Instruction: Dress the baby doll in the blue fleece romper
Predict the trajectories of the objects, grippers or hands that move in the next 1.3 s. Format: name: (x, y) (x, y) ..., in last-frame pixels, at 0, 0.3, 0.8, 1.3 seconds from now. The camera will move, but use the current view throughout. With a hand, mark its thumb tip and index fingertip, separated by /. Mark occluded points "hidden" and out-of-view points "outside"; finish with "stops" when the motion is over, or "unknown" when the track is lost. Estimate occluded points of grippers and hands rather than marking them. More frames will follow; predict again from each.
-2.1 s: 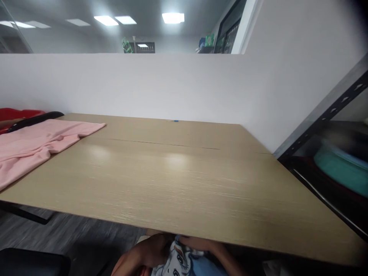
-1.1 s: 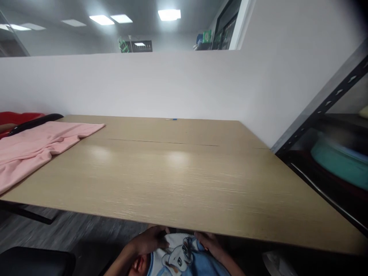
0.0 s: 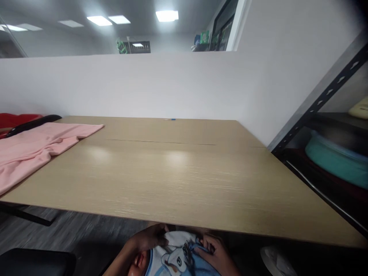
left hand: (166, 246)/(168, 235) (165, 245)/(167, 235) (163, 242)/(168, 235) (164, 239)/(171, 227)

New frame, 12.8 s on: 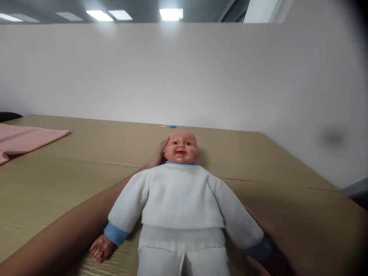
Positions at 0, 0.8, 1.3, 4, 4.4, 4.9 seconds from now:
baby doll in white outfit: (182, 219) (183, 221) (184, 222) (186, 253) stops

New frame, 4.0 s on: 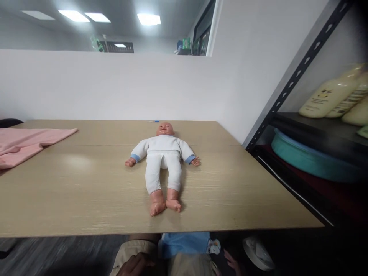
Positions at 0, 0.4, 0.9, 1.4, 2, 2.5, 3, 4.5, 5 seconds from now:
blue fleece romper with elephant bib: (185, 244) (185, 244) (183, 245) (181, 260) (176, 198) (171, 162) (169, 151) (166, 156) (168, 150)

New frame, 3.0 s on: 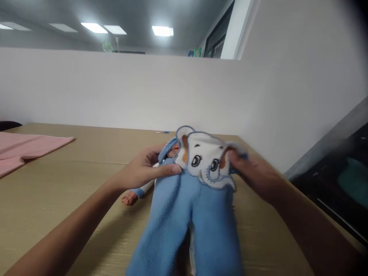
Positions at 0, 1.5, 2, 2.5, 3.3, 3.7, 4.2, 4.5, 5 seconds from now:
baby doll in white outfit: (147, 184) (147, 184) (147, 184) (147, 184) (147, 184) (147, 184) (147, 184) (147, 184) (175, 189)
blue fleece romper with elephant bib: (193, 203) (186, 213) (188, 199) (186, 206) (192, 273) outside outside (177, 256) (175, 273)
left hand: (178, 168)/(173, 167) (168, 189)/(173, 191) (156, 197)/(171, 193) (157, 219)/(161, 208) outside/(185, 260) outside/(168, 270) outside/(164, 266) (163, 254)/(164, 242) outside/(163, 256)

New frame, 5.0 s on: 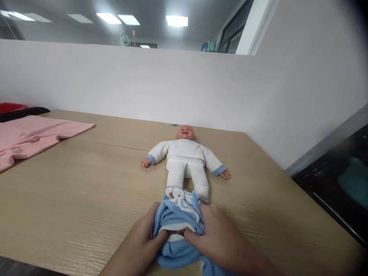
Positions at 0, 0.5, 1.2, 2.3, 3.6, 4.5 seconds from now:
blue fleece romper with elephant bib: (179, 227) (180, 228) (189, 210) (195, 209) (199, 218) (194, 205)
left hand: (171, 225)/(171, 212) (170, 226)/(170, 208) (167, 199)/(173, 187) (193, 202)/(194, 192) (196, 205)/(201, 207) (181, 206)/(190, 201)
right hand: (186, 226)/(188, 223) (192, 228)/(184, 214) (188, 206)/(185, 201) (207, 212)/(196, 196) (230, 240)/(210, 224) (220, 211)/(205, 214)

